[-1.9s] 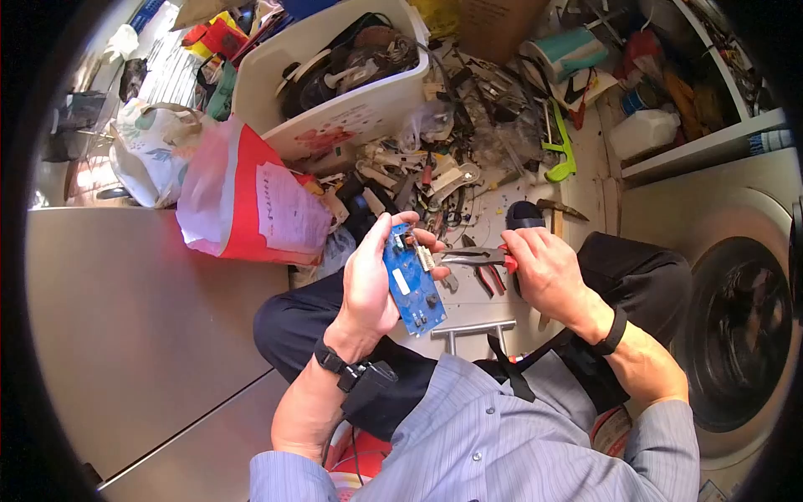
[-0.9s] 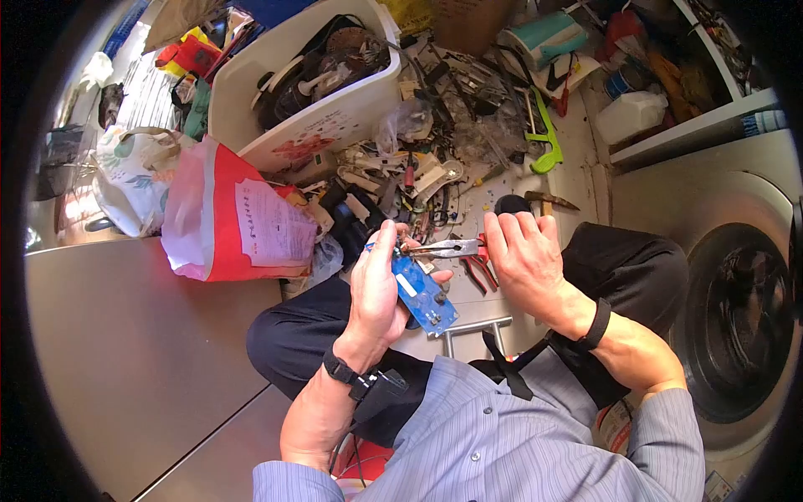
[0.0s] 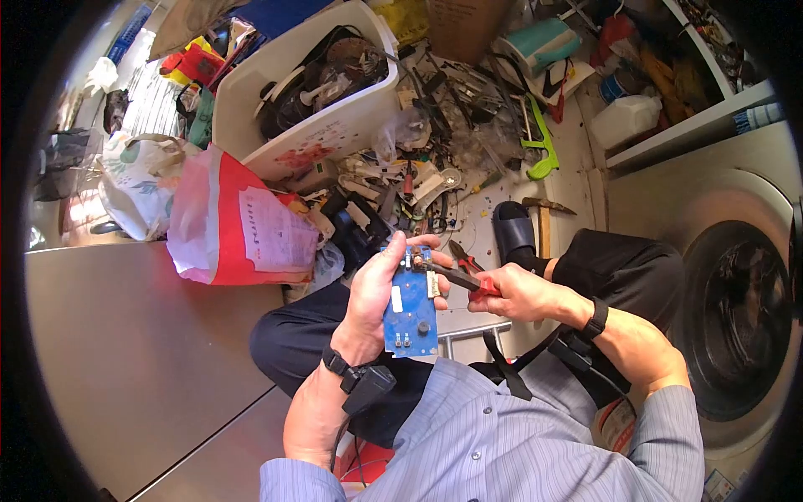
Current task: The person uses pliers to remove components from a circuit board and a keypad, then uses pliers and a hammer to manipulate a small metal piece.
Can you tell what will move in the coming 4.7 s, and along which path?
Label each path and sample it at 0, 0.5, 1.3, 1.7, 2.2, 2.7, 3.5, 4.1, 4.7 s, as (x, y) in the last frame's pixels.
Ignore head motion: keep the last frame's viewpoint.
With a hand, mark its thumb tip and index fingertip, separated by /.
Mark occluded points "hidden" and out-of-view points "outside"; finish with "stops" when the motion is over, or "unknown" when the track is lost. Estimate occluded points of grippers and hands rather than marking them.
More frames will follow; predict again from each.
blue circuit board: (412, 302) (411, 296) (358, 270) (349, 269) (383, 292) (389, 289) (406, 289) stops
red-handled long-nose pliers: (477, 285) (472, 281) (476, 291) (481, 273) (474, 237) (475, 241) (480, 247) (478, 265) (469, 265)
small black electronic component: hidden hidden hidden hidden (397, 246) (405, 244) (418, 249) (422, 255) (421, 224)
left hand: (393, 229)/(434, 238) (381, 225)/(431, 228) (341, 225)/(355, 215) (339, 239)/(351, 224) (386, 250)/(404, 241) (388, 248)/(411, 250) (426, 257)/(424, 256) (430, 269)/(427, 250) (422, 263)/(428, 247)
right hand: (472, 309)/(481, 301) (462, 311)/(471, 310) (479, 298)/(480, 303) (488, 280)/(491, 283) (487, 242)/(477, 221) (494, 240)/(480, 215) (492, 248)/(488, 217) (481, 285)/(485, 278) (462, 298)/(466, 298)

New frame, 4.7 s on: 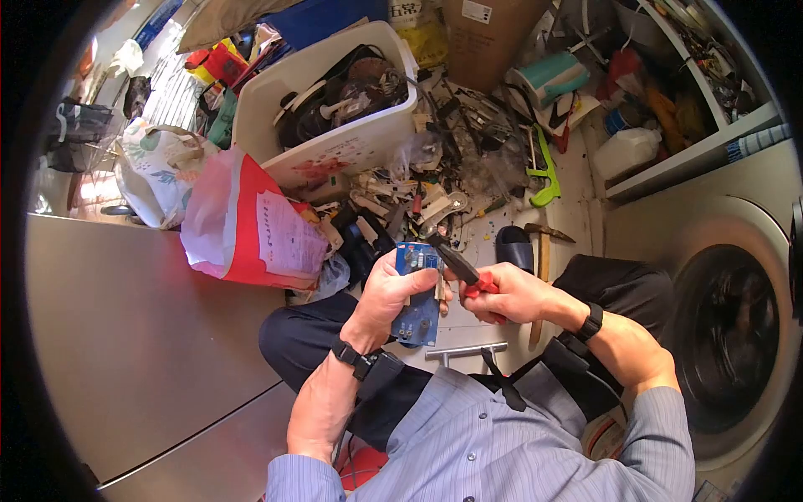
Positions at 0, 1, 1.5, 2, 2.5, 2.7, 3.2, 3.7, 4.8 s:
blue circuit board: (418, 294) (397, 289) (405, 293) (415, 288) (423, 285) (426, 284) (425, 283) (425, 284) (454, 295)
red-handled long-nose pliers: (474, 279) (468, 270) (462, 269) (463, 265) (469, 260) (470, 260) (469, 257) (466, 256) (443, 242)
small black electronic component: (434, 238) (435, 232) (436, 216) (441, 206) (448, 199) (448, 200) (447, 196) (447, 197) hidden
left hand: (436, 271)/(441, 259) (374, 255)/(407, 236) (373, 246)/(418, 236) (384, 242)/(427, 234) (396, 237)/(439, 233) (399, 237)/(442, 232) (399, 234)/(442, 232) (395, 235)/(440, 231) (439, 245)/(438, 262)
right hand: (466, 309)/(470, 309) (460, 293)/(467, 296) (445, 290)/(455, 303) (442, 285)/(444, 290) (451, 282)/(449, 287) (451, 278)/(454, 288) (453, 276)/(455, 285) (450, 276)/(458, 287) (441, 275)/(430, 280)

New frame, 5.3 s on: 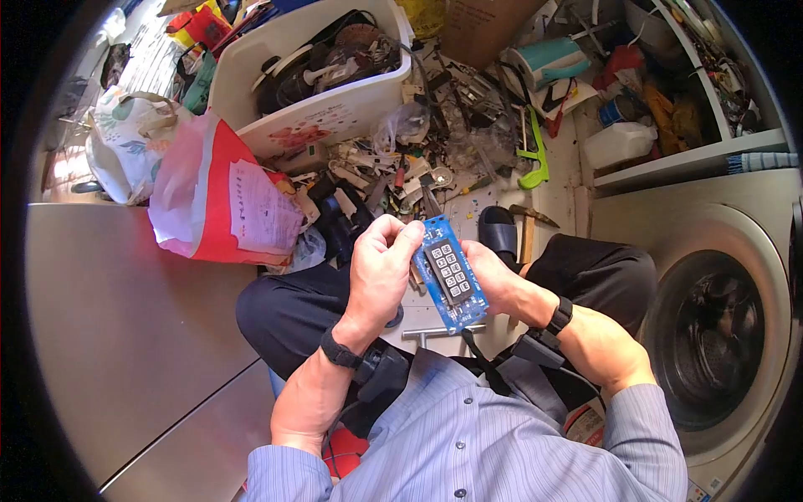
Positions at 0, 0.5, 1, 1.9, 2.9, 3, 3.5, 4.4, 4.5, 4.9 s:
blue circuit board: (449, 274) (436, 274) (437, 281) (441, 259) (445, 263) (425, 249) (362, 245) (347, 237) (349, 244) (353, 239)
red-handled long-nose pliers: (438, 218) (465, 225) (457, 236) (480, 224) (480, 223) (477, 220) (467, 271) (452, 255) (443, 261) (435, 258)
black and white keypad module: (449, 271) (439, 274) (442, 277) (444, 266) (447, 263) (429, 249) (359, 247) (355, 237) (357, 243) (363, 238)
small black electronic component: (427, 179) (451, 159) (443, 166) (486, 156) (473, 153) (467, 155) hidden hidden hidden hidden
left hand: (417, 222)/(412, 244) (414, 224)/(402, 243) (412, 227)/(412, 238) (427, 256)/(424, 232) (428, 239)/(435, 226) (405, 227)/(410, 213) (328, 221)/(353, 201) (310, 209)/(347, 185) (315, 215)/(346, 194) (325, 214)/(348, 194)
right hand: (434, 252)/(422, 257) (451, 248)/(437, 248) (444, 268)/(431, 260) (451, 268)/(450, 246) (462, 242)/(458, 257) (462, 234)/(462, 250) (461, 275)/(465, 286) (460, 279)/(447, 249) (460, 284)/(444, 249) (460, 277)/(453, 235)

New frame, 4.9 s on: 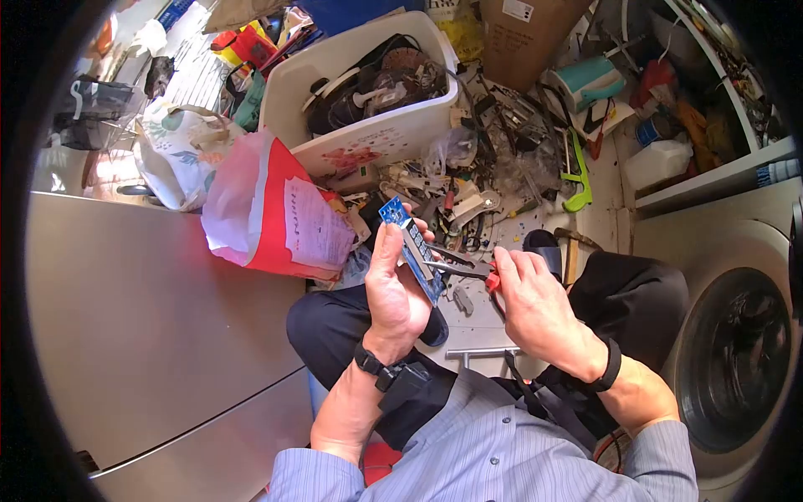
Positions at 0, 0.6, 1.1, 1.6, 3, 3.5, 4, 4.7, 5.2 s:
blue circuit board: (412, 251) (414, 225) (418, 243) (424, 241) (418, 249) (426, 248) (446, 252) (454, 255) (454, 259)
red-handled long-nose pliers: (487, 272) (492, 265) (496, 272) (498, 275) (489, 274) (497, 261) (498, 256) (521, 246) (523, 247)
black and white keypad module: (420, 251) (425, 229) (417, 237) (427, 235) hidden hidden hidden hidden hidden
left hand: (386, 227)/(407, 209) (449, 257)/(405, 190) (382, 210)/(416, 198) (392, 207)/(433, 205) (399, 223)/(428, 206) (412, 225)/(432, 200) (411, 218)/(451, 200) (444, 256)/(443, 213) (460, 268)/(445, 225)
right hand: (509, 291)/(504, 251) (512, 278)/(513, 235) (512, 283)/(515, 263) (511, 279)/(521, 266) (492, 293)/(494, 282) (489, 289)/(491, 285) (477, 289)/(477, 280) (497, 280)/(495, 267) (500, 282)/(497, 266)

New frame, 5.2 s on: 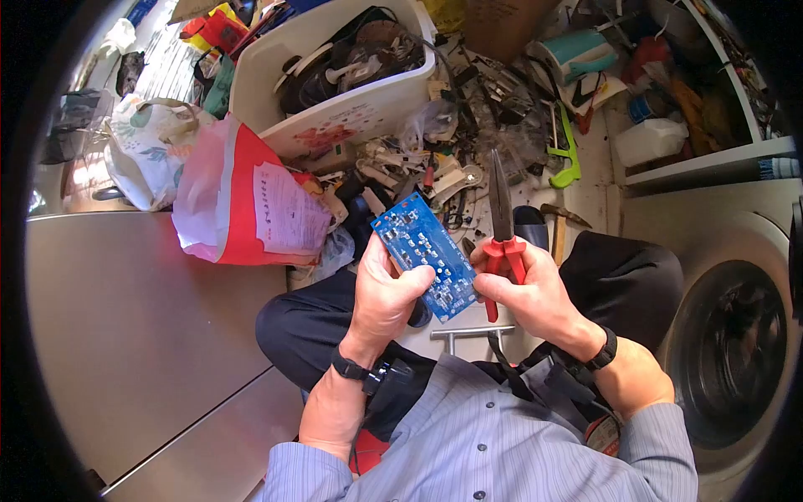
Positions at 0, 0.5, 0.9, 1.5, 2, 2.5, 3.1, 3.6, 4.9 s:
blue circuit board: (427, 256) (417, 251) (404, 251) hidden hidden hidden hidden hidden hidden
red-handled long-nose pliers: (503, 241) (494, 235) (489, 223) (482, 236) (497, 247) (585, 210) (608, 211) (603, 212) (518, 241)
black and white keypad module: hidden hidden hidden hidden hidden hidden hidden (543, 238) (472, 275)
left hand: (432, 268)/(417, 218) (423, 268)/(403, 211) (420, 279)/(414, 229) (109, 170)/(96, 174) (127, 152)/(115, 134) (485, 85)/(491, 81) (494, 90)/(499, 85) (493, 262)/(523, 248) (460, 278)/(464, 262)
right hand: (478, 281)/(475, 262) (470, 272)/(470, 252) (464, 261)/(464, 244) (471, 267)/(468, 262) (489, 278)/(480, 265) (570, 225)/(557, 221) (594, 214)/(586, 214) (578, 231)/(568, 226) (492, 273)/(495, 255)

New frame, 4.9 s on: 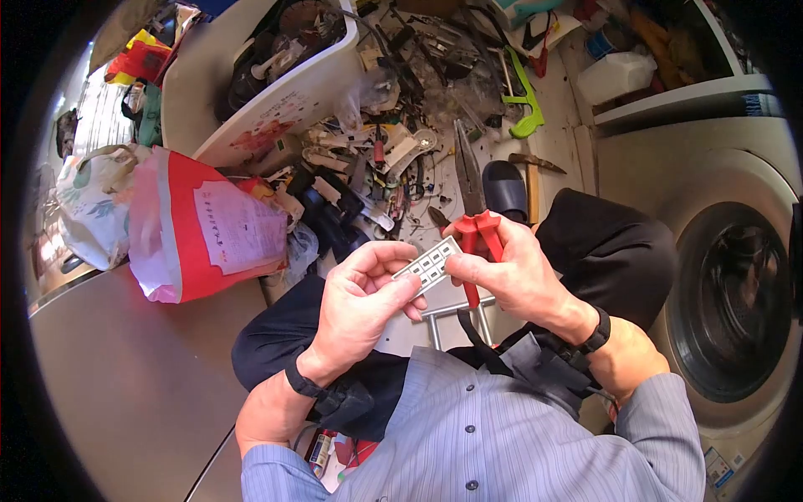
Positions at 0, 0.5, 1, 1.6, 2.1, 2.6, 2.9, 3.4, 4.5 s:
red-handled long-nose pliers: (476, 217) (474, 222) (473, 218) (478, 216) (482, 222) (480, 226) (478, 212) (588, 101) (546, 120)
black and white keypad module: (428, 267) (427, 268) (426, 266) (422, 261) (420, 255) (420, 255) (405, 237) hidden (450, 254)
left hand: (413, 275)/(417, 253) (409, 276)/(427, 275) (396, 271)/(423, 277) (379, 255)/(424, 276) (390, 260)/(421, 259) (409, 286)/(391, 235) (395, 267)/(390, 226) (388, 254)/(381, 248) (435, 278)/(439, 268)
right hand: (451, 261)/(453, 237) (454, 264)/(449, 248) (449, 256)/(445, 250) (450, 256)/(447, 237) (448, 265)/(446, 240) (447, 273)/(440, 228) (450, 253)/(448, 223) (562, 142)/(534, 118) (531, 147)/(520, 138)

